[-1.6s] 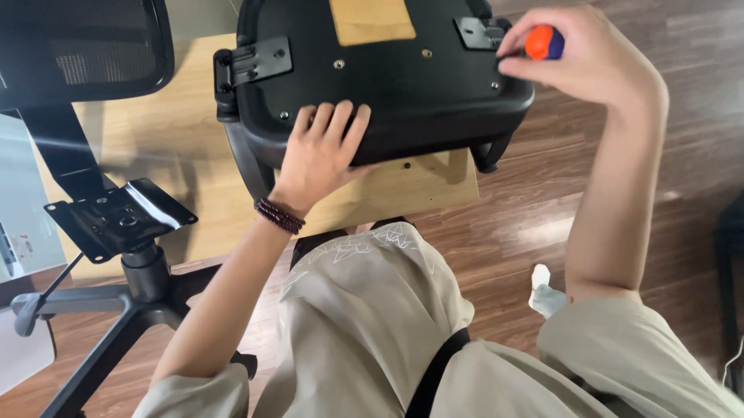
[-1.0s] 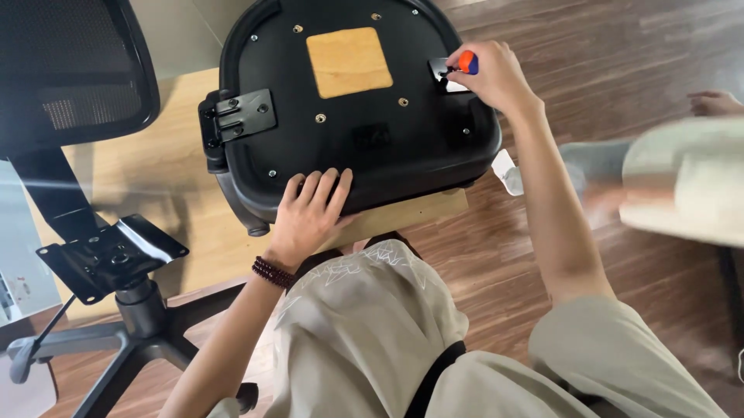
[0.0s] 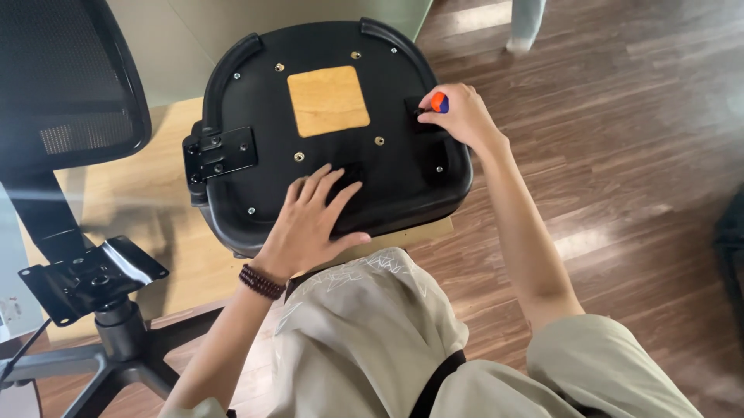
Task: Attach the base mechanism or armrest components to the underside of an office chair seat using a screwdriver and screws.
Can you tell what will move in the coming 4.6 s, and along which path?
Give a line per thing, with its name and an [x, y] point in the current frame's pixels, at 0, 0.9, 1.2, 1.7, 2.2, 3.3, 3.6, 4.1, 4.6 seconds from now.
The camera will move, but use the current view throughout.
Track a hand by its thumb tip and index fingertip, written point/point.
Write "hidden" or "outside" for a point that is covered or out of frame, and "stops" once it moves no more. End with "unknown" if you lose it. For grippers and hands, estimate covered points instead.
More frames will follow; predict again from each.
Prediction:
orange and blue screwdriver: [441, 103] [435, 117] [430, 115] [474, 65] [452, 78] [444, 83] [441, 86] [447, 83] [440, 88]
right hand: [420, 119]/[426, 108] [408, 119]/[423, 111] [405, 119]/[424, 114] [471, 51]/[482, 23] [458, 52]/[468, 32] [443, 58]/[452, 34] [455, 63]/[450, 18] [460, 70]/[455, 25] [450, 70]/[450, 21]

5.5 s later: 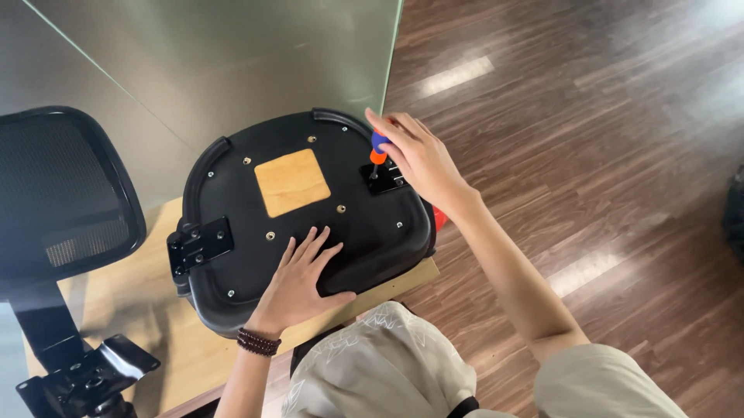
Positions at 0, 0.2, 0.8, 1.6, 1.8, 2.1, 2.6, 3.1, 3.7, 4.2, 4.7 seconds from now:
orange and blue screwdriver: [379, 151] [380, 149] [383, 146] [382, 148] [383, 143] [384, 146] [384, 145] [386, 150] [383, 142] [385, 137] [365, 126]
small bracket screw: [373, 176] [371, 176] [371, 175] [370, 177] [371, 175] [369, 176] [369, 175] [369, 177] [369, 173] [369, 169] [362, 153]
right hand: [380, 145]/[372, 106] [375, 141]/[380, 105] [382, 137]/[374, 108] [379, 141]/[380, 113] [383, 132]/[389, 89] [380, 138]/[382, 112] [382, 138]/[387, 106] [384, 140]/[393, 116] [384, 126]/[385, 95] [385, 121]/[394, 90] [370, 125]/[356, 83]

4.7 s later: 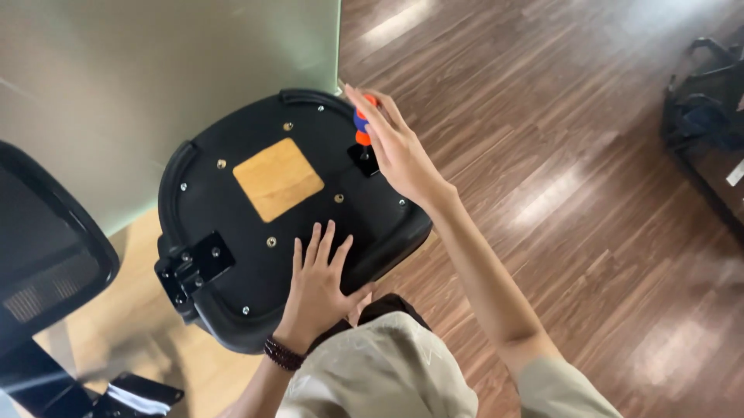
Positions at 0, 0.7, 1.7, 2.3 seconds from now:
right hand: [368, 126]/[350, 86] [356, 138]/[343, 108] [357, 136]/[361, 102] [358, 130]/[365, 97]

